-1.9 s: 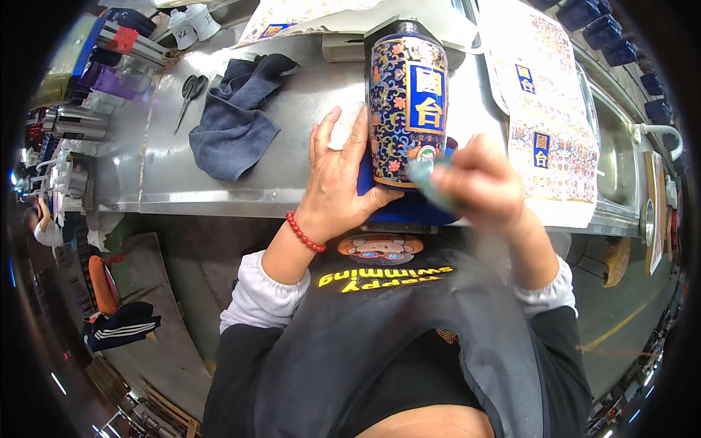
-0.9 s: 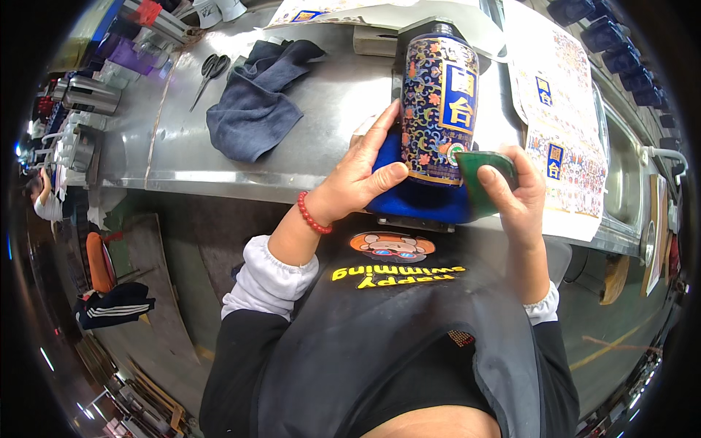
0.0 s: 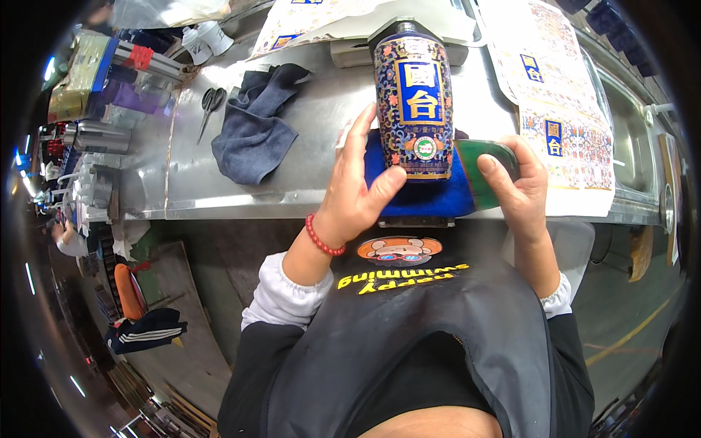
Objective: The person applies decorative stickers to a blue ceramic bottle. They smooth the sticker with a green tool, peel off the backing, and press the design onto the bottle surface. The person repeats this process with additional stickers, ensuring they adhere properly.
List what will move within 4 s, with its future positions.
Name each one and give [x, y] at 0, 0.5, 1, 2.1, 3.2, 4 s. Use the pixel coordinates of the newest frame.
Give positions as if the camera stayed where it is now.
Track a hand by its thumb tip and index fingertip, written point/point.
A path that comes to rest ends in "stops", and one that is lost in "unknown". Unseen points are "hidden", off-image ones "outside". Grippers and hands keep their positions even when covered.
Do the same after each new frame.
green scraper card: [485, 171] [447, 172] [464, 167] [491, 161] [496, 157] [491, 149]
left hand: [414, 178]/[372, 105] [419, 191]/[371, 111] [430, 198]/[375, 102] [424, 183]/[390, 82] [459, 160]/[436, 55] [435, 206]/[459, 183]
right hand: [476, 158]/[478, 153] [445, 161]/[446, 149] [463, 150]/[463, 148] [495, 139]/[493, 141] [498, 136]/[495, 135] [492, 138]/[488, 129]

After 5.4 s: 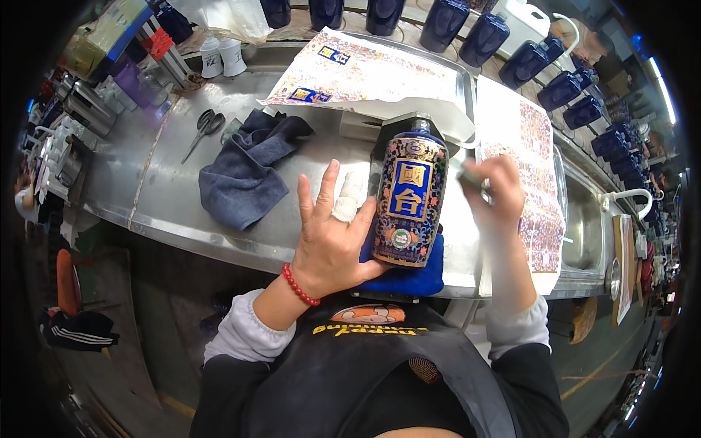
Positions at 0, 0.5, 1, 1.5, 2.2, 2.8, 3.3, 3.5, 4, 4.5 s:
blue ceramic bottle: [410, 197] [411, 199] [411, 199] [411, 200] [412, 196] [411, 196] [409, 196] [405, 198] [377, 213] [356, 220]
green scraper card: [473, 181] [442, 239] [447, 175] [462, 221] [426, 240] [452, 247] [452, 262] hidden hidden hidden
left hand: [391, 257]/[367, 201] [402, 268]/[382, 199] [399, 269]/[382, 204] [402, 274]/[372, 192] [405, 267]/[372, 187] [403, 260]/[379, 187] [395, 255]/[380, 189] [395, 269]/[371, 190] [372, 285]/[341, 211] [352, 297]/[323, 219]
right hand: [460, 185]/[466, 171] [435, 246]/[428, 232] [456, 184]/[454, 169] [447, 227]/[448, 215] [425, 230]/[434, 225] [443, 248]/[455, 237] [445, 267]/[455, 249] [508, 231]/[499, 212] [542, 128]/[550, 119] [540, 116]/[548, 118]

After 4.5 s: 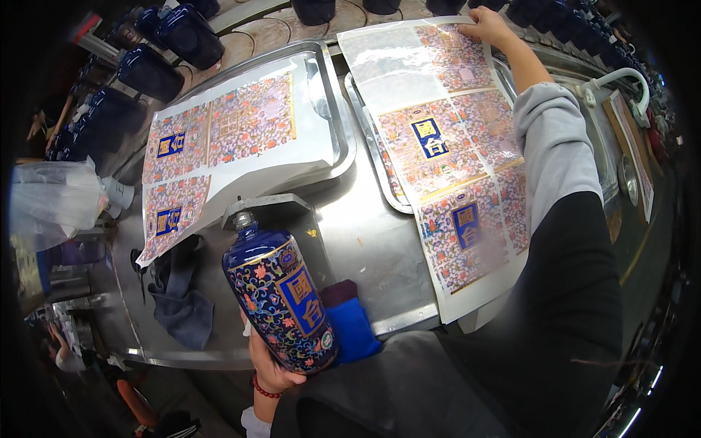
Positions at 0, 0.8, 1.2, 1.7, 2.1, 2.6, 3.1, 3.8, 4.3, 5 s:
blue ceramic bottle: [280, 299] [279, 298] [278, 299] [278, 299] [279, 300] [279, 301] [277, 299] [259, 291] [262, 296] [291, 291]
floral decal sticker: [456, 57] [460, 53] [461, 46] [463, 42] [465, 34] [472, 23] [497, 16] [570, 80] [540, 134] [564, 158]
right hand: [459, 27]/[471, 24] [458, 28]/[465, 23] [465, 23]/[466, 25] [472, 17]/[475, 19] [479, 10]/[479, 8] [488, 0]/outside outside [586, 60]/[586, 72] [548, 139]/[554, 145] [571, 133]/[575, 131]

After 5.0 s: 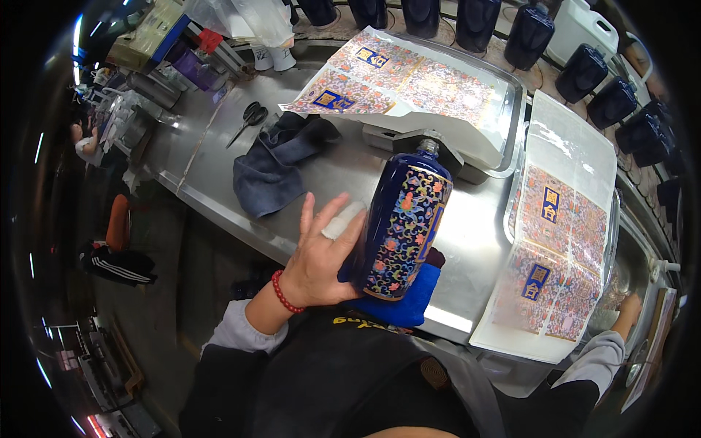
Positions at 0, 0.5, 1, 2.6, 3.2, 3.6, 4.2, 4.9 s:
blue ceramic bottle: [403, 224] [401, 223] [369, 257] [402, 224] [402, 221] [394, 219] [404, 224] [405, 224]
floral decal sticker: [608, 307] [642, 240] [540, 235] [419, 229] [430, 231] [423, 231] [426, 234] [400, 228]
left hand: [374, 285]/[367, 211] [386, 287]/[370, 205] [388, 292]/[399, 122] [392, 267]/[393, 186] [396, 274]/[399, 186] [389, 273]/[389, 180] [393, 273]/[393, 181] [378, 284]/[389, 176]
right hand: [624, 294]/[628, 295] [662, 232]/[665, 234] [588, 228]/[621, 235] [473, 201]/[473, 208] [493, 207]/[484, 206] [487, 202]/[480, 203] [492, 205]/[483, 195] [453, 251]/[476, 219]

